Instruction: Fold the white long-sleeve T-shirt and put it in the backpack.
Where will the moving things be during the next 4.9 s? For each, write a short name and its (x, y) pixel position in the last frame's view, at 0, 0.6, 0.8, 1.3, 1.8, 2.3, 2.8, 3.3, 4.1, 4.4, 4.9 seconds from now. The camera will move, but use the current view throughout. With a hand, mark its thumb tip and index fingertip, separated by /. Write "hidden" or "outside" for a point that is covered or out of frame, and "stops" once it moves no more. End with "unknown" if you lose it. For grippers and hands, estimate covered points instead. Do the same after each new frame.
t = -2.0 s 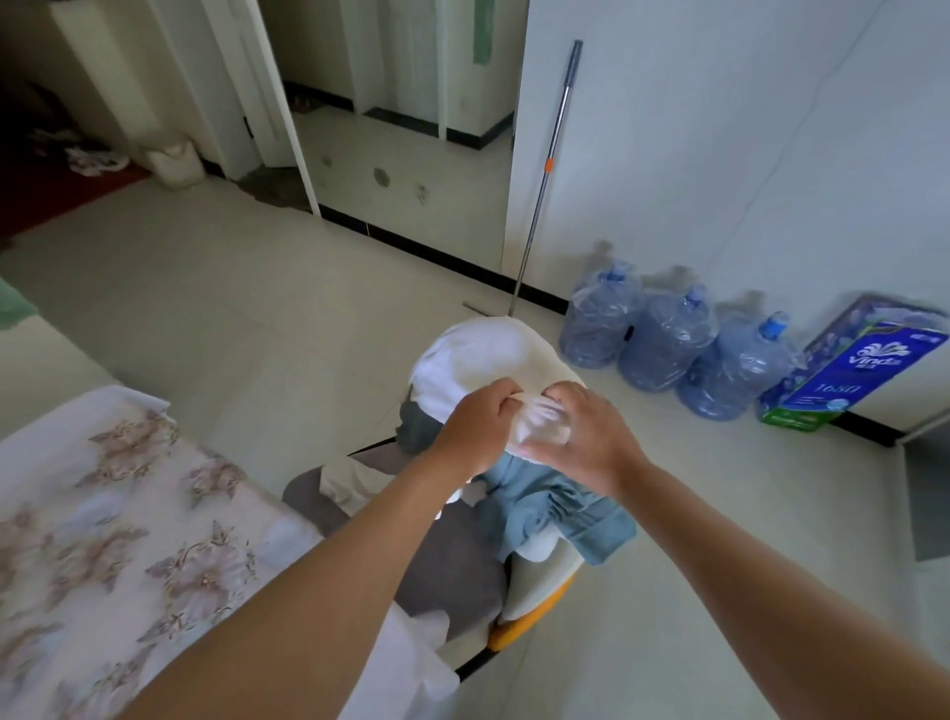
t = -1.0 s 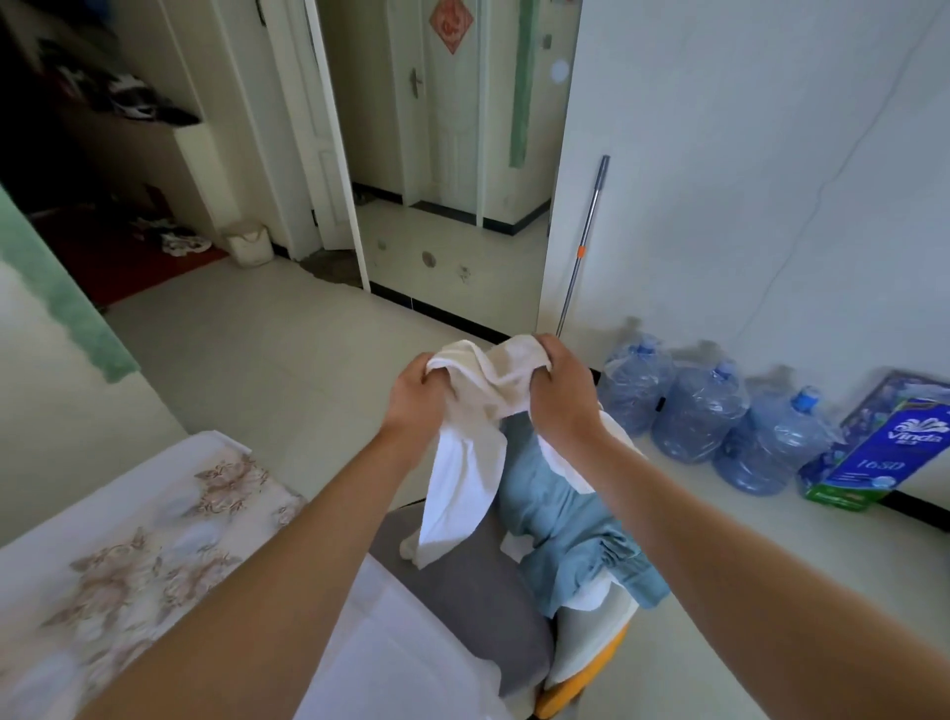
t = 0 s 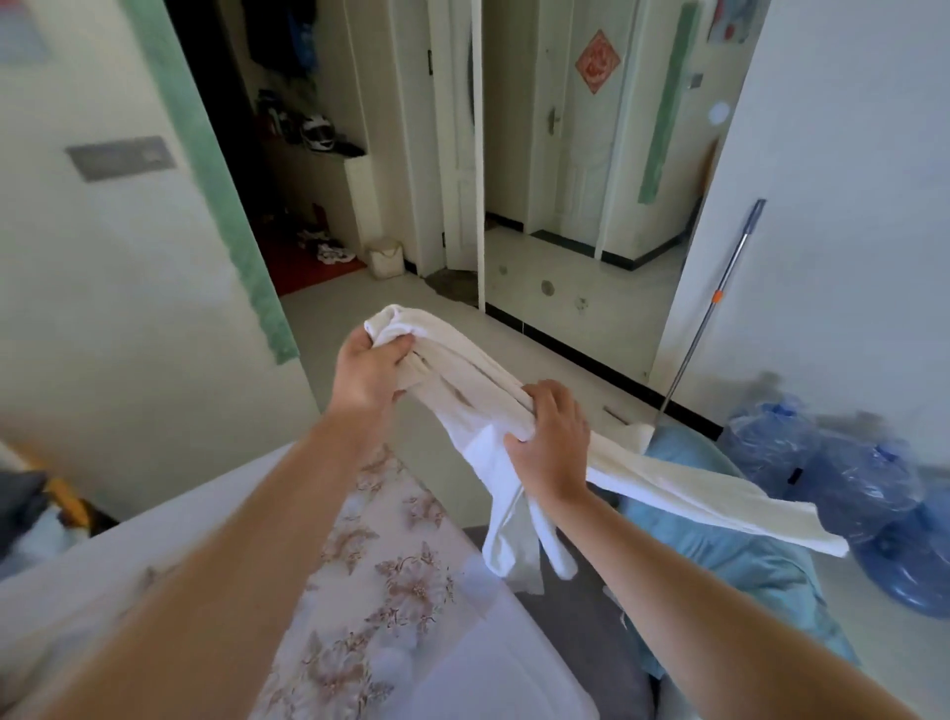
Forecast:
white long-sleeve T-shirt: (490, 423) (194, 673) (244, 676) (267, 671) (236, 668) (265, 645) outside outside outside outside outside
left hand: (409, 336)/(408, 321) (48, 654)/(32, 593) outside/(120, 683) outside (128, 569)/(100, 537) outside outside outside outside outside outside
right hand: (517, 437)/(518, 402) (243, 635)/(210, 594) outside (279, 682)/(283, 696) (251, 502)/(243, 466) (311, 714)/(308, 682) outside outside/(298, 698) (163, 605)/(162, 607) (163, 592)/(171, 584) (40, 468)/(78, 467)

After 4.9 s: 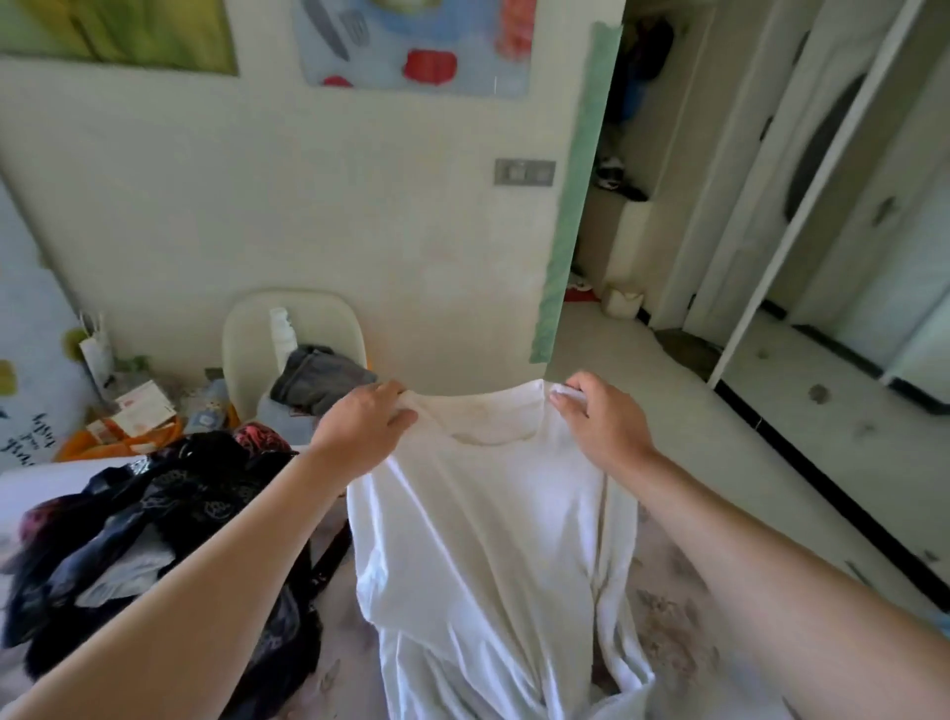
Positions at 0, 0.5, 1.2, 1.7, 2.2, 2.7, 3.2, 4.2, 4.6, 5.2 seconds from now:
white long-sleeve T-shirt: (493, 557) (481, 480) (502, 502) (496, 555) (506, 580) (516, 587) (520, 569) (524, 571) (504, 591) (515, 542)
left hand: (412, 407)/(402, 392) (361, 200)/(367, 215) (380, 265)/(385, 276) (420, 401)/(426, 418) (489, 495)/(486, 462) (527, 547)/(524, 532) (500, 474)/(494, 457) (489, 578)/(493, 570) outside/(448, 714) (461, 656)/(469, 642)
right hand: (556, 391)/(570, 401) (695, 247)/(717, 280) (647, 295)/(673, 332) (578, 417)/(584, 443) (587, 531)/(583, 507) (654, 517)/(650, 520) (578, 525)/(581, 499) (556, 614)/(564, 611) outside (557, 630)/(545, 617)

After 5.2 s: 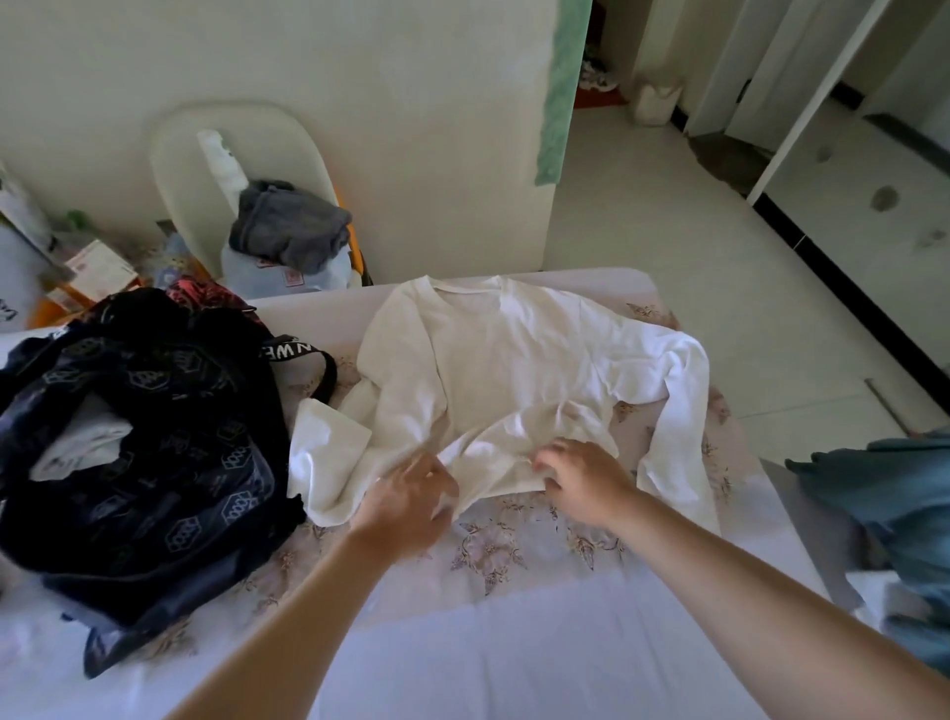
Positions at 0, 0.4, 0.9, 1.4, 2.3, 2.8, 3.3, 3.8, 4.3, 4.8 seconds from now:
white long-sleeve T-shirt: (505, 393) (489, 379) (489, 376) (492, 391) (500, 499) (493, 501) (541, 511) (534, 518) (541, 586) (516, 531)
left hand: (447, 510)/(454, 496) (393, 416)/(383, 383) (399, 480)/(431, 427) (370, 443)/(391, 445) (385, 557)/(413, 535) (456, 646)/(455, 581) (511, 605)/(524, 583) (464, 606)/(469, 602) (436, 529)/(453, 530) (333, 507)/(355, 481)
right hand: (552, 478)/(540, 465) (550, 448)/(545, 410) (544, 427)/(525, 424) (608, 427)/(627, 450) (614, 568)/(596, 553) (590, 570)/(598, 580) (641, 582)/(652, 585) (612, 595)/(608, 579) (536, 537)/(537, 548) (427, 553)/(404, 521)

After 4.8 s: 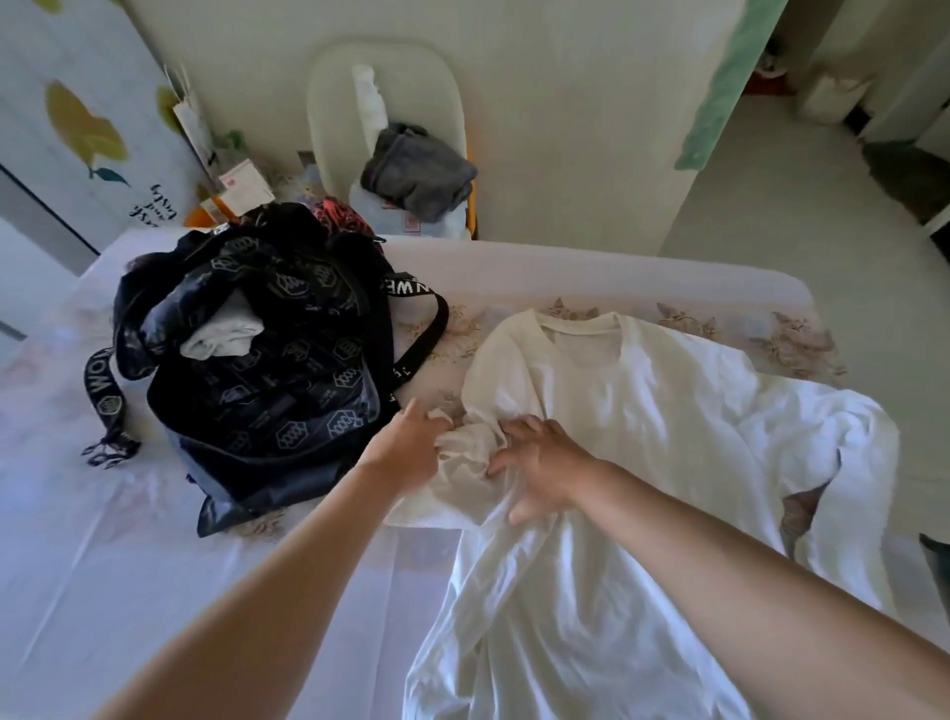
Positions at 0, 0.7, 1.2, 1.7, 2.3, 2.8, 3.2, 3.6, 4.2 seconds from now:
white long-sleeve T-shirt: (609, 520) (570, 504) (550, 470) (564, 459) (562, 470) (617, 474) (641, 499) (617, 503) (605, 492)
left hand: (429, 445)/(451, 426) (373, 399)/(383, 363) (413, 345)/(428, 311) (536, 374)/(532, 329) (755, 426)/(771, 403) (907, 501)/(873, 469) (779, 426)/(745, 406) (605, 463)/(596, 434) (570, 442)/(573, 421)
right hand: (511, 515)/(491, 477) (490, 439)/(478, 418) (535, 383)/(524, 376) (612, 374)/(599, 335) (864, 460)/(896, 475) outside (868, 401)/(841, 391) (744, 481)/(722, 449) (743, 480)/(738, 451)

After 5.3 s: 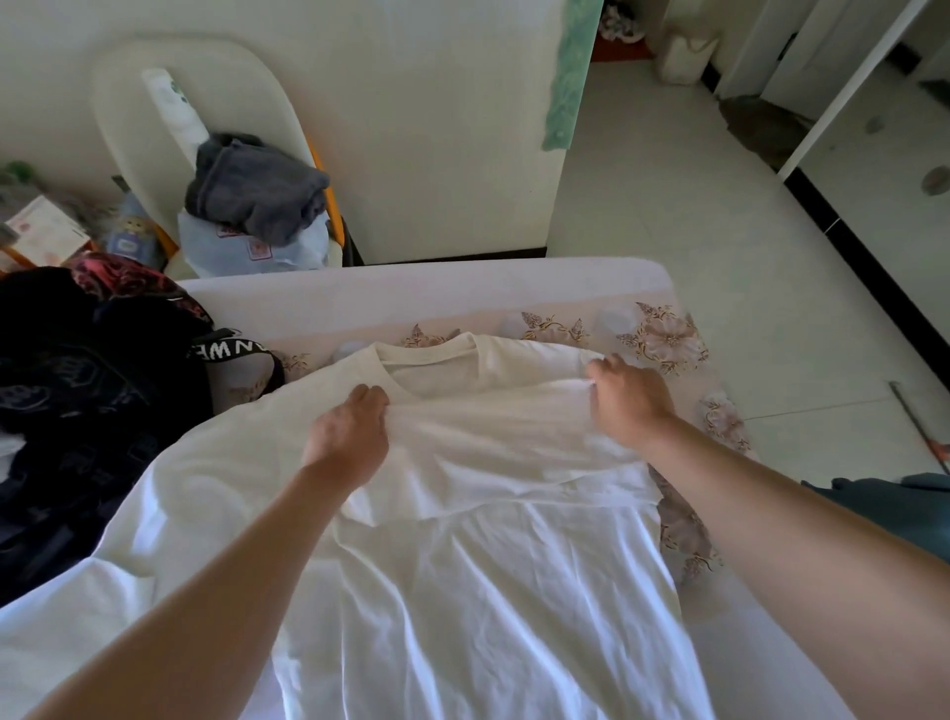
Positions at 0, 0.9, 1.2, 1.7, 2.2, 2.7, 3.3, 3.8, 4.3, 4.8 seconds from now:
white long-sleeve T-shirt: (468, 534) (451, 543) (451, 554) (454, 537) (449, 535) (416, 528) (351, 588) (439, 577) (466, 564) (468, 561)
left hand: (378, 402)/(379, 405) (305, 465)/(330, 460) (297, 467)/(329, 457) (376, 438)/(389, 408) (329, 443)/(352, 402) (133, 500)/(142, 466) (27, 560)/(17, 575) (257, 471)/(253, 424) (364, 557)/(388, 529) (363, 533)/(361, 533)
right hand: (601, 383)/(595, 371) (572, 480)/(569, 474) (592, 466)/(585, 463) (569, 453)/(553, 426) (517, 429)/(520, 379) (241, 491)/(216, 458) (41, 639)/(53, 562) (463, 442)/(448, 446) (511, 523)/(480, 483) (599, 483)/(570, 478)

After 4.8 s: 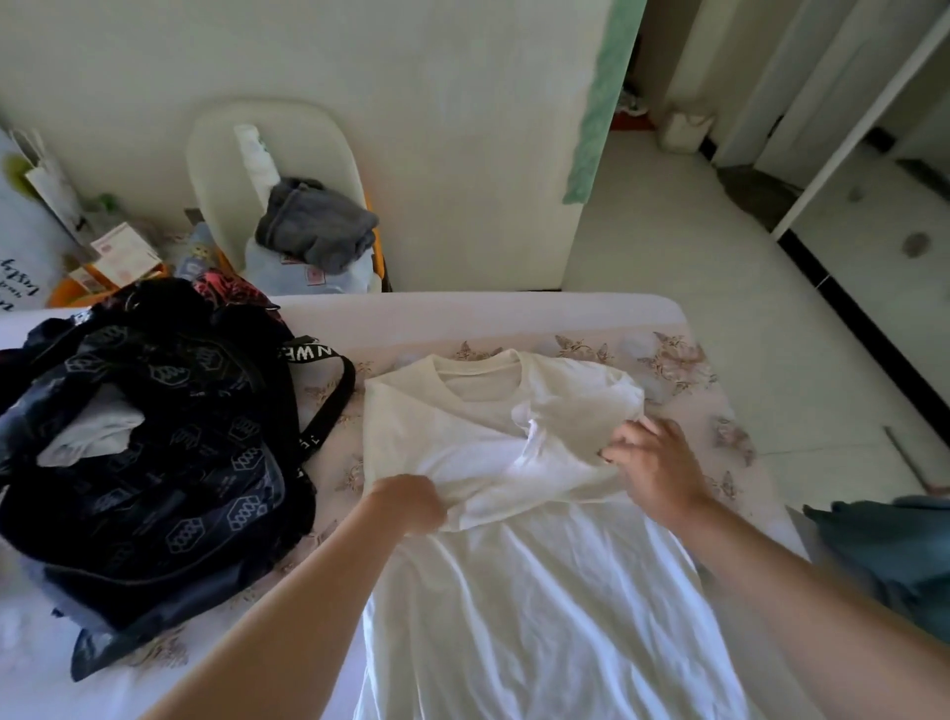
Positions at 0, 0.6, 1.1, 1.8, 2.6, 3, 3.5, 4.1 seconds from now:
white long-sleeve T-shirt: (520, 534) (517, 535) (519, 524) (506, 531) (497, 513) (498, 512) (517, 518) (498, 531)
left hand: (430, 508)/(424, 511) (468, 431)/(467, 422) (451, 428)/(448, 414) (354, 511)/(376, 514) (345, 380)/(352, 371) (472, 455)/(475, 436) (458, 488)/(481, 469) (397, 499)/(390, 498)
right hand: (632, 472)/(607, 466) (566, 471)/(553, 455) (603, 459)/(580, 437) (565, 488)/(550, 481) (534, 396)/(537, 400) (589, 435)/(610, 418) (653, 474)/(673, 464) (559, 463)/(564, 436)

